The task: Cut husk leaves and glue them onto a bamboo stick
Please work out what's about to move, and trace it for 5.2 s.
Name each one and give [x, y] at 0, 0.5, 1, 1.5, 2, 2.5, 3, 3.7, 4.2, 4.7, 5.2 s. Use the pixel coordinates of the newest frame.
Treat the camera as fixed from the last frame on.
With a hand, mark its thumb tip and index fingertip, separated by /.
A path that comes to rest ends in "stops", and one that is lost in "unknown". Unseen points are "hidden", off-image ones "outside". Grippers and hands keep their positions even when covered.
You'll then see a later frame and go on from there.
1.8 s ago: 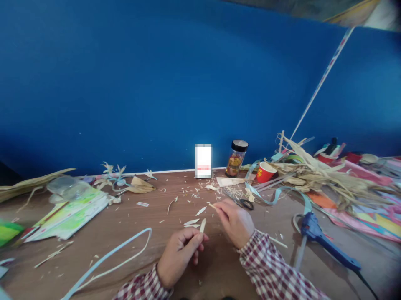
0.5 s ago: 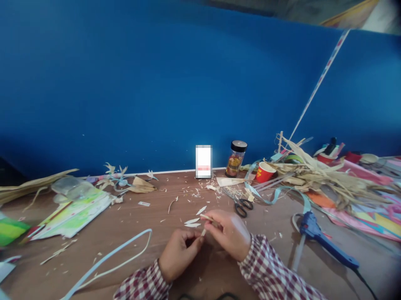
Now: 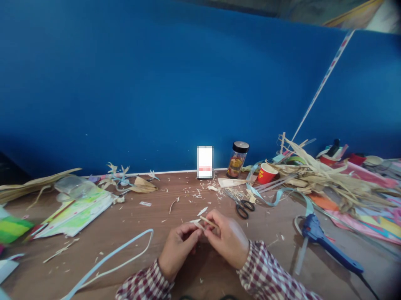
thin bamboo stick: [232, 235] [230, 241] [230, 238] [230, 239] [248, 225] [233, 235] [229, 240] [245, 227] [243, 231] [242, 233] [234, 231]
small pointed husk leaf: [199, 226] [197, 224] [202, 226] [201, 231] [202, 226] [203, 229] [201, 230] [191, 216] [193, 219] stops
curved husk leaf: [173, 203] [173, 203] [173, 203] [173, 203] [173, 203] [173, 203] [173, 203] [173, 203] [175, 201] [173, 205] [201, 218]
left hand: [202, 229]/[204, 235] [202, 230]/[201, 233] [205, 231]/[203, 242] [204, 233]/[202, 246] [201, 233]/[202, 247] [204, 234]/[205, 247] [205, 234]/[204, 249] [186, 221]/[185, 230] [174, 212]/[173, 208] [167, 213]/[169, 217] [199, 226]/[198, 232]
right hand: [208, 231]/[205, 227] [204, 231]/[201, 216] [205, 228]/[204, 234] [204, 231]/[199, 236] [221, 210]/[216, 211] [205, 226]/[204, 230] [204, 232]/[201, 233] [221, 209]/[216, 211] [217, 215]/[212, 217] [215, 217]/[210, 218] [209, 221]/[206, 209]

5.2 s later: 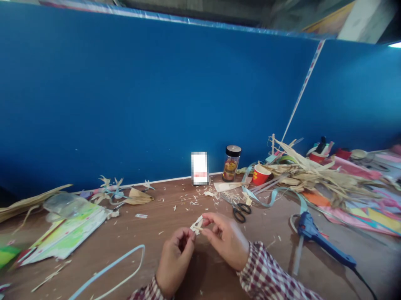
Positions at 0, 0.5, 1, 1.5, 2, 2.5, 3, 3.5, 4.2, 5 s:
thin bamboo stick: [229, 238] [224, 244] [229, 243] [228, 244] [243, 230] [231, 240] [228, 242] [229, 243] [233, 240] [228, 244]
curved husk leaf: [195, 228] [195, 238] [197, 238] [195, 232] [201, 235] [199, 244] [192, 236] [198, 238] stops
left hand: [195, 235]/[195, 241] [201, 240]/[202, 254] [200, 240]/[200, 258] [197, 236]/[201, 245] [200, 242]/[204, 252] [195, 240]/[196, 250] [195, 234]/[198, 239] [202, 241]/[203, 248] [201, 243]/[203, 254] [200, 240]/[198, 252]
right hand: [204, 230]/[202, 217] [203, 234]/[199, 234] [200, 235]/[198, 242] [204, 231]/[202, 221] [220, 210]/[217, 210] [209, 242]/[201, 237] [206, 234]/[199, 231] [203, 233]/[202, 237] [207, 229]/[204, 234] [202, 236]/[200, 240]

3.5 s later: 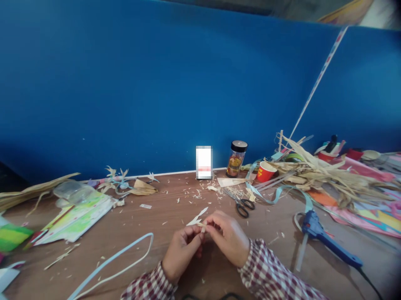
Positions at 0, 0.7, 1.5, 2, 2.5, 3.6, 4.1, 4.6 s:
thin bamboo stick: [233, 236] [238, 233] [232, 237] [245, 231] [244, 232] [236, 218] [235, 223] [231, 226]
curved husk leaf: [203, 229] [204, 228] [202, 230] [188, 217] [192, 219] hidden hidden hidden
small pointed husk leaf: [203, 211] [203, 211] [203, 211] [203, 211] [203, 211] [203, 211] [198, 219] [191, 211]
small pointed husk leaf: [195, 223] [195, 223] [195, 223] [195, 223] [195, 223] [183, 216] stops
small pointed husk leaf: [195, 227] [195, 227] [195, 227] [195, 227] [195, 227] [185, 219] hidden hidden
left hand: [207, 233]/[207, 239] [206, 234]/[207, 245] [204, 231]/[202, 243] [184, 220]/[186, 224] [186, 222]/[188, 225] [180, 221]/[182, 221] [191, 221]/[194, 214] [189, 217]/[193, 222]
right hand: [208, 225]/[206, 229] [211, 221]/[208, 226] [206, 228]/[204, 231] [219, 213]/[215, 216] [216, 217]/[213, 220] [208, 208]/[208, 210] [205, 215]/[206, 215] [204, 214]/[197, 209]

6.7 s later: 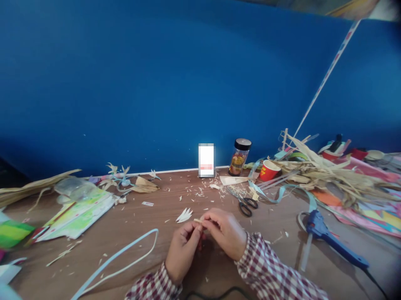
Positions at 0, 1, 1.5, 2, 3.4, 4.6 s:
thin bamboo stick: [232, 232] [247, 219] [235, 226] [239, 226] [232, 232] [250, 217]
left hand: [203, 225]/[205, 236] [205, 232]/[210, 241] [205, 230]/[209, 239] [206, 233]/[209, 242] [205, 227]/[205, 232] [201, 228]/[206, 240]
right hand: [204, 222]/[202, 228] [219, 204]/[215, 207] [209, 214]/[208, 217] [210, 223]/[206, 220] [204, 225]/[203, 226] [221, 201]/[218, 205]

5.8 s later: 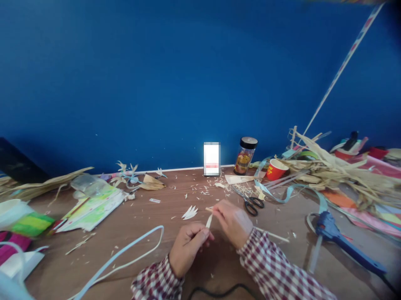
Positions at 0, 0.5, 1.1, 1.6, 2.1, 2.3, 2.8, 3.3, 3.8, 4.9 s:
small pointed husk leaf: [209, 222] [184, 207] [186, 208] hidden hidden hidden hidden hidden hidden hidden
left hand: [209, 228]/[213, 241] [183, 213]/[182, 221] [182, 211]/[183, 213] [190, 216]/[189, 209] [187, 214]/[191, 210] [186, 215]/[187, 210] [186, 213]/[187, 213] [192, 213]/[190, 199] [192, 215]/[190, 199] [180, 212]/[181, 207]
right hand: [217, 210]/[215, 214] [220, 209]/[218, 212] [219, 210]/[218, 213] [220, 210]/[217, 211] [220, 213]/[214, 213] [220, 211]/[216, 211] [218, 213]/[212, 207] [256, 262]/[243, 250] [307, 239]/[298, 226] [197, 202]/[193, 200]

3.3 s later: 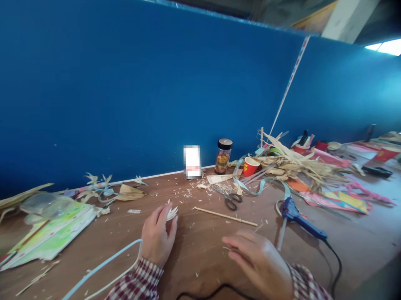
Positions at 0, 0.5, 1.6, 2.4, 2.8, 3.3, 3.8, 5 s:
left hand: [174, 217]/[172, 204] [175, 219]/[172, 204] [162, 219]/[164, 214] [162, 218]/[165, 215] [159, 215]/[163, 206] [170, 219]/[176, 214] [159, 214]/[162, 209] [171, 216]/[178, 212]
right hand: [233, 252]/[223, 243] [274, 223]/[267, 214] [179, 206]/[176, 205] [178, 216]/[177, 217] [172, 211]/[174, 219] [173, 212]/[177, 222] [174, 225]/[178, 221] [183, 215]/[181, 218]

